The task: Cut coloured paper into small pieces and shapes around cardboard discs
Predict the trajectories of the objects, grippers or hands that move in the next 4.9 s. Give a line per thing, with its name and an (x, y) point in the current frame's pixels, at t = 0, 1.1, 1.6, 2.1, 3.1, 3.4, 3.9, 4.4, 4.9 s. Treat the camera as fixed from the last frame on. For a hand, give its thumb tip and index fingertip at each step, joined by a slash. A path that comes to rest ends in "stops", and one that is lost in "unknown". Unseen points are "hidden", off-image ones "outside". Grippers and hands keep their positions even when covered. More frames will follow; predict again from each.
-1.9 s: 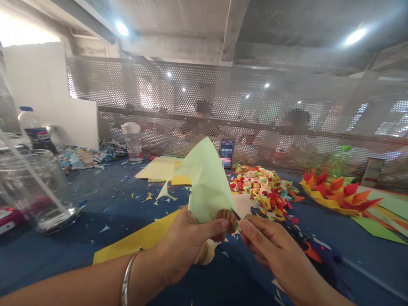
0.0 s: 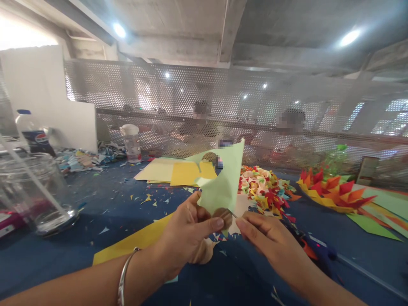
light green paper sheet: (223, 180) (240, 199) (243, 195) (248, 196) (248, 201) (248, 205) (247, 201) (249, 202) (254, 202)
brown cardboard disc: (222, 218) (221, 218) (222, 219) (218, 220) (218, 224) (219, 228) (222, 220) (214, 212) (219, 221)
left hand: (232, 220)/(224, 195) (230, 219)/(230, 208) (231, 222)/(227, 208) (228, 221)/(218, 205) (228, 228)/(217, 208) (230, 233)/(220, 212) (232, 220)/(226, 221) (225, 208)/(220, 209) (232, 220)/(228, 226)
right hand: (237, 218)/(253, 242) (235, 219)/(251, 241) (235, 219)/(250, 241) (235, 221)/(251, 241) (228, 229)/(238, 238) (228, 228)/(233, 235) (234, 222)/(236, 231) (233, 217)/(235, 240) (233, 219)/(230, 241)

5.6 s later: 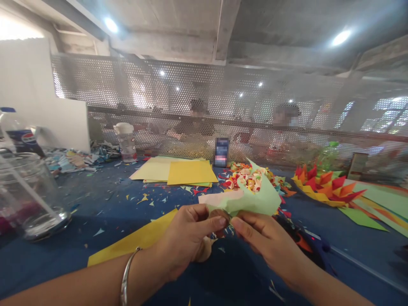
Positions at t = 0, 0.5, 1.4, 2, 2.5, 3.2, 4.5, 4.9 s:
light green paper sheet: (254, 198) (250, 198) (248, 199) (254, 199) (254, 200) (254, 203) (255, 209) (255, 209)
small thread snips: (229, 217) (229, 218) (230, 219) (232, 218) (232, 218) (231, 224) (236, 221) (242, 214)
brown cardboard disc: (218, 218) (218, 218) (219, 219) (219, 217) (219, 219) (219, 224) (220, 231) (223, 217)
light green paper circle: hidden hidden hidden hidden hidden hidden (222, 220) (226, 207)
left hand: (227, 217)/(223, 227) (228, 218)/(224, 228) (231, 222)/(224, 231) (230, 223)/(222, 231) (230, 224)/(222, 233) (228, 232)/(222, 237) (233, 246)/(219, 247) (231, 219)/(230, 224)
right hand: (232, 219)/(242, 241) (233, 221)/(240, 240) (234, 220)/(235, 238) (234, 219)/(246, 238) (234, 220)/(246, 239) (233, 225)/(253, 242) (226, 231)/(233, 237) (232, 220)/(234, 227)

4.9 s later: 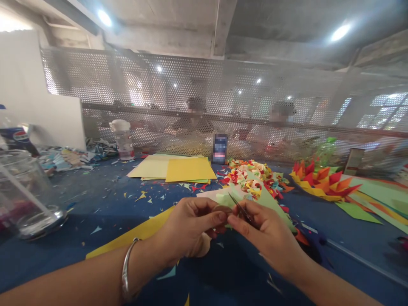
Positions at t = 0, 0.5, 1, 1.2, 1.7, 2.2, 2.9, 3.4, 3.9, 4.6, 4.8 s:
small thread snips: (240, 209) (230, 211) (231, 214) (231, 214) (232, 215) (233, 212) (232, 213) (234, 216) (231, 220) (233, 211) (234, 213)
brown cardboard disc: (222, 212) (218, 211) (222, 213) (222, 213) (222, 214) (223, 212) (222, 213) (221, 217) (221, 220) (221, 222) (222, 223)
left hand: (229, 214)/(228, 219) (225, 212)/(222, 218) (229, 216)/(225, 221) (229, 216)/(226, 220) (229, 215)/(225, 220) (228, 214)/(226, 218) (227, 215)/(225, 221) (228, 222)/(225, 225) (224, 226)/(224, 227) (224, 228)/(224, 230) (230, 230)/(224, 226)
right hand: (231, 215)/(232, 222) (232, 213)/(232, 230) (234, 215)/(240, 234) (234, 216)/(241, 235) (235, 217)/(241, 236) (235, 216)/(239, 234) (234, 216)/(243, 234) (233, 219)/(248, 238) (232, 220)/(247, 240) (234, 214)/(249, 234) (232, 218)/(240, 231)

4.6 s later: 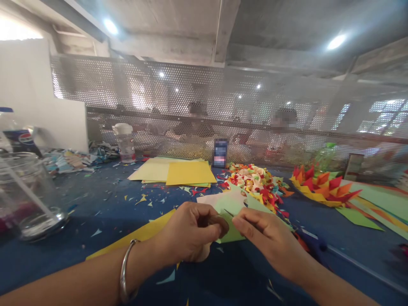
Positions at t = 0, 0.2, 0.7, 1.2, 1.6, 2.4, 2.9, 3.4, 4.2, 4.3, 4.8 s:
light green paper sheet: (244, 208) (244, 208) (244, 208) (244, 208) (244, 208) (244, 208) (243, 196) (180, 174) (182, 182) stops
small thread snips: (232, 215) (233, 217) (238, 218) (231, 218) (229, 221) (242, 201) (253, 196) (236, 209) (235, 223) stops
brown cardboard disc: (221, 225) (221, 227) (223, 221) (222, 223) (222, 226) (213, 250) (212, 256) (212, 256) (214, 254) (214, 253) (222, 282)
brown cardboard disc: (194, 250) (194, 250) (194, 250) (194, 250) (194, 250) (194, 250) (194, 250) (194, 250) (204, 248) (204, 248) (192, 240)
left hand: (223, 231)/(223, 234) (229, 234)/(224, 230) (230, 222)/(225, 229) (229, 224)/(226, 231) (230, 228)/(225, 235) (220, 253)/(216, 242) (211, 202)/(210, 199) (171, 174)/(164, 171) (219, 272)/(213, 246) (220, 268)/(215, 244) (196, 248)/(197, 240)
right hand: (233, 218)/(248, 238) (231, 221)/(239, 235) (231, 223)/(236, 234) (231, 223)/(233, 237) (230, 225)/(241, 242) (242, 208)/(247, 223) (253, 203)/(252, 216) (234, 215)/(245, 228) (228, 228)/(240, 237) stops

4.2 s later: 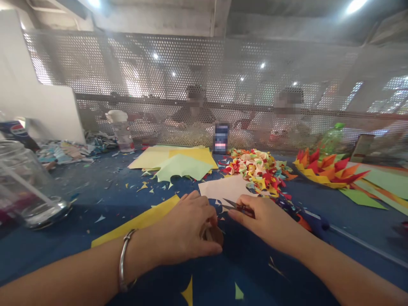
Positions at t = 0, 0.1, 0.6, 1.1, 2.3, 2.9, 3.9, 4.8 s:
brown cardboard disc: (216, 236) (216, 236) (224, 262) stops
brown cardboard disc: (205, 232) (205, 232) (192, 225) hidden hidden hidden hidden hidden
pale pink paper circle: hidden hidden (203, 231) (200, 227) (225, 213) (225, 210) (222, 204) (225, 216)
left hand: (221, 253)/(214, 229) (222, 249)/(217, 227) (197, 232)/(199, 223) (204, 232)/(199, 225) (228, 207)/(232, 219) (227, 213)/(228, 219) (228, 207)/(224, 217) (222, 223)/(220, 225)
right hand: (230, 211)/(242, 220) (229, 213)/(242, 220) (229, 212)/(242, 220) (236, 213)/(246, 217) (230, 218)/(230, 225) (228, 213)/(235, 224) (229, 208)/(234, 219) (231, 221)/(234, 228)

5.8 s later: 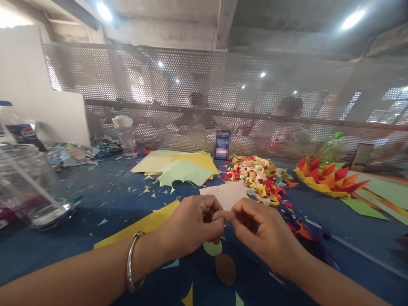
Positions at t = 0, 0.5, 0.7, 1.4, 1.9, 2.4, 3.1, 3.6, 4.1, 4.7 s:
pale pink paper circle: (223, 216) (229, 215) (226, 222) (218, 209) (225, 215) (228, 213) (228, 215) (225, 218) (225, 224) (225, 232)
left hand: (222, 226)/(221, 225) (210, 221)/(211, 222) (222, 216)/(221, 211) (223, 202)/(219, 211) (231, 213)/(231, 215) (234, 221)/(233, 221) (232, 218)/(232, 224) (233, 220)/(231, 227) (236, 232)/(228, 238) (241, 245)/(226, 248)
right hand: (236, 223)/(240, 229) (244, 221)/(249, 228) (241, 227)/(244, 231) (236, 222)/(230, 220) (233, 221)/(231, 224) (232, 217)/(234, 222) (231, 215)/(234, 222) (228, 217)/(231, 220) (226, 224)/(233, 231) (228, 227)/(237, 236)

